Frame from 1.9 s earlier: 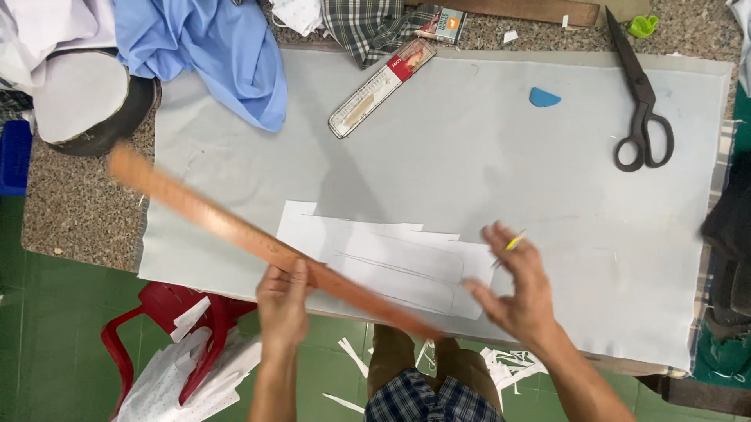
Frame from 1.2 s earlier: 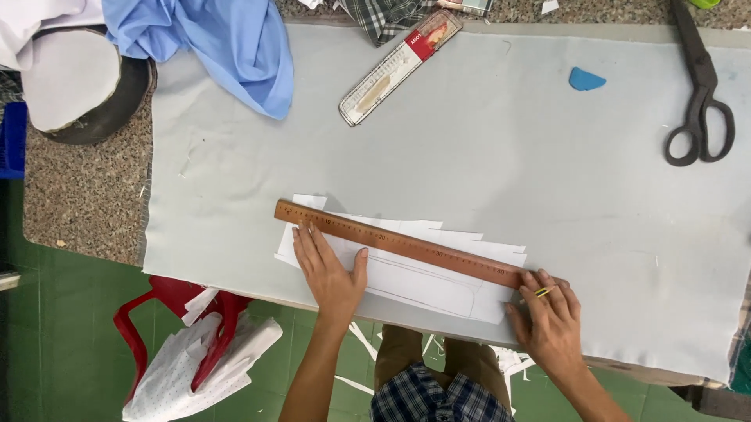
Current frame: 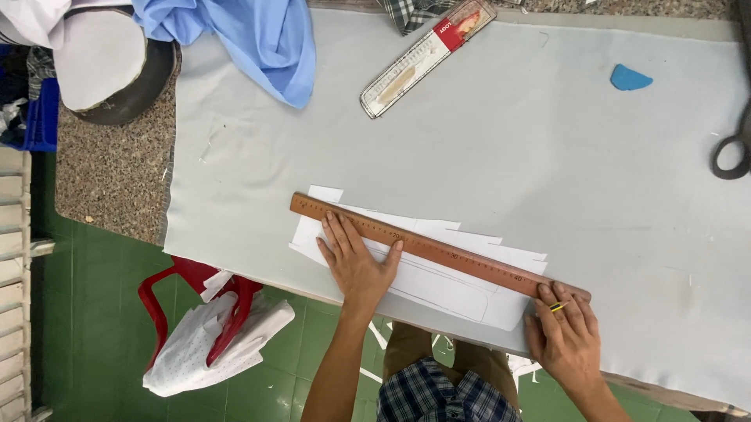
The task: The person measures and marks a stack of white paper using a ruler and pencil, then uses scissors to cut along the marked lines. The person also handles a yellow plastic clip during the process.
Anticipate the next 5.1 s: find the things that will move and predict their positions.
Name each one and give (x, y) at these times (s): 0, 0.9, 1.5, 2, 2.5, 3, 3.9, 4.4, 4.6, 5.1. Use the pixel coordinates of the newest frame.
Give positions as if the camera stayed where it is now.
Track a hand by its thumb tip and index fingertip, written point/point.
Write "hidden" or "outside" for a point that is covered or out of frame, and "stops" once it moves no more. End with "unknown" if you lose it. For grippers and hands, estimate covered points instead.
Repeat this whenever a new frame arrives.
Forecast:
long wooden ruler: (440, 251) (435, 251) (438, 251) (434, 250) (434, 249) (430, 246) (426, 242) (422, 242) (426, 242) (417, 252)
short yellow pencil: (559, 306) (556, 307) (558, 304) (559, 304) (561, 301) (512, 248) (465, 229) (391, 207) (487, 247) (531, 264)
left hand: (402, 241)/(337, 214) (409, 242)/(339, 214) (414, 247)/(339, 214) (418, 247)/(338, 212) (421, 245)/(339, 213) (424, 246)/(348, 212) (423, 238)/(350, 208) (422, 240)/(352, 208) (425, 240)/(352, 209) (411, 252)/(335, 224)
right hand: (528, 314)/(536, 303) (530, 314)/(536, 301) (531, 312)/(537, 295) (531, 312)/(537, 295) (534, 311)/(539, 295) (511, 250)/(504, 246) (457, 239)/(461, 237) (388, 213)/(380, 209) (488, 252)/(477, 247) (529, 298)/(529, 271)

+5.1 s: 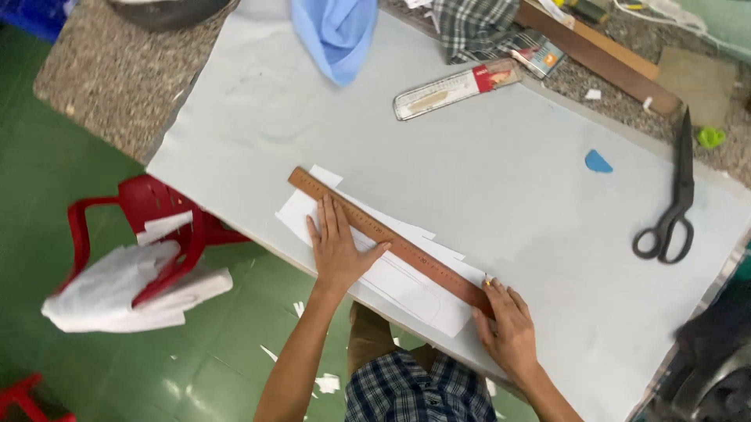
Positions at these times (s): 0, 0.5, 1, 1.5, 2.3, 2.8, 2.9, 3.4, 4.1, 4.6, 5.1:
long wooden ruler: (399, 245) (384, 246) (383, 276) (382, 275) (386, 276) (385, 274) (383, 270) (387, 275) (387, 270) stops
short yellow pencil: (488, 281) (478, 291) (481, 331) (481, 329) (482, 327) (484, 323) (484, 321) (468, 306) (453, 283) (343, 215) (520, 297)
left hand: (393, 244)/(333, 199) (357, 238)/(330, 198) (369, 267)/(317, 227) (372, 267)/(317, 227) (371, 266)/(316, 225) (377, 274)/(321, 225) (376, 274)/(319, 226) (381, 272)/(326, 225) (384, 269)/(328, 222) stops
right hand: (478, 309)/(486, 286) (461, 310)/(475, 297) (464, 342)/(477, 333) (464, 342)/(476, 334) (465, 342)/(479, 332) (465, 336)/(477, 328) (464, 337)/(476, 327) (466, 308)/(461, 298) (441, 287)/(440, 285) (338, 221)/(341, 225) (511, 303)/(501, 293)

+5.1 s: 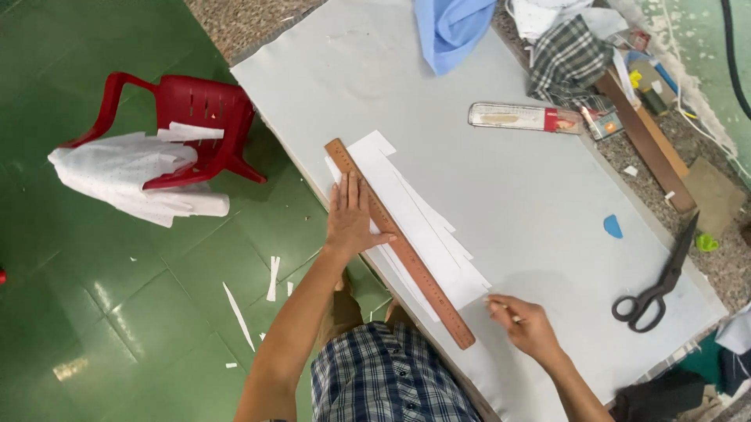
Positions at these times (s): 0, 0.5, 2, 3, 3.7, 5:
long wooden ruler: (400, 243) (381, 169) (341, 221) (425, 239) (433, 232) (434, 233)
short yellow pencil: (502, 308) (465, 270) (443, 267) (473, 291) (439, 304) (440, 308)
left hand: (398, 237)/(362, 178) (368, 166)/(368, 125) (336, 202)/(317, 171) (429, 237)/(423, 184) (438, 231)/(433, 181) (438, 232)/(432, 183)
right hand: (493, 310)/(487, 300) (432, 279)/(454, 264) (416, 285)/(442, 265) (448, 315)/(465, 290) (426, 349)/(432, 309) (425, 349)/(434, 312)

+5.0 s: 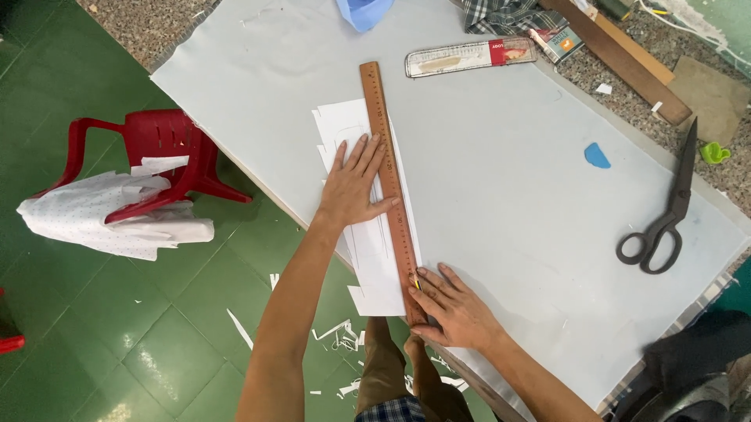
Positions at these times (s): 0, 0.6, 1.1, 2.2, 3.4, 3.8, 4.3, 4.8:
long wooden ruler: (394, 200) (394, 203) (393, 201) (393, 201) (393, 194) (392, 196) (394, 197) (374, 193)
short yellow pencil: (417, 282) (416, 284) (417, 283) (416, 283) (430, 247) (406, 139) (416, 192) (438, 266)
left hand: (401, 199)/(384, 146) (400, 199)/(384, 146) (401, 199)/(384, 146) (402, 204)/(383, 145) (405, 203)/(387, 149) (401, 202)/(386, 151) (403, 203)/(387, 150) (382, 192)/(363, 136)
right hand: (409, 332)/(408, 288) (408, 332)/(408, 288) (409, 331)/(408, 288) (409, 330)/(408, 289) (419, 248)/(419, 247) (397, 143)/(398, 147) (407, 196)/(406, 193) (427, 290)/(427, 266)

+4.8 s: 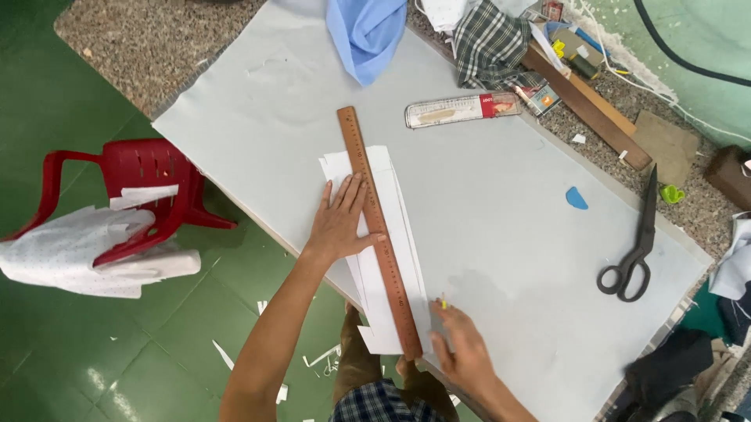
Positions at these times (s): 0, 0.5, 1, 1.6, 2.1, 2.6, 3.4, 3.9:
long wooden ruler: (379, 233) (364, 224) (369, 229) (369, 228) stops
short yellow pencil: (444, 304) (424, 284) (410, 318) (409, 317) (409, 316) (409, 318) (406, 267) (378, 215)
left hand: (387, 233)/(366, 180) (372, 224)/(348, 172) (375, 230)/(354, 178) stops
right hand: (435, 327)/(434, 304) (404, 321)/(413, 284) (399, 360)/(401, 322) (400, 357)/(402, 323) (401, 355)/(400, 323) (400, 355)/(401, 322) (405, 270)/(400, 268) (377, 222)/(380, 224)

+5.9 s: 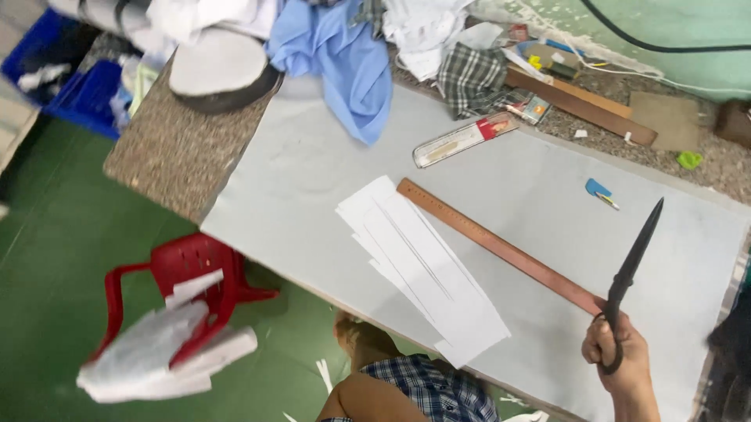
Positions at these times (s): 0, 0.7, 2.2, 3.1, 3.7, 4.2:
stack of white paper: (421, 267) (405, 262) stops
large black scissors: (622, 284) (384, 398) (459, 397) (682, 320) stops
right hand: (599, 318)/(596, 301) outside/(365, 411) (418, 409)/(431, 400) (643, 333)/(678, 338) (586, 294)/(590, 281) (570, 230)/(581, 219)

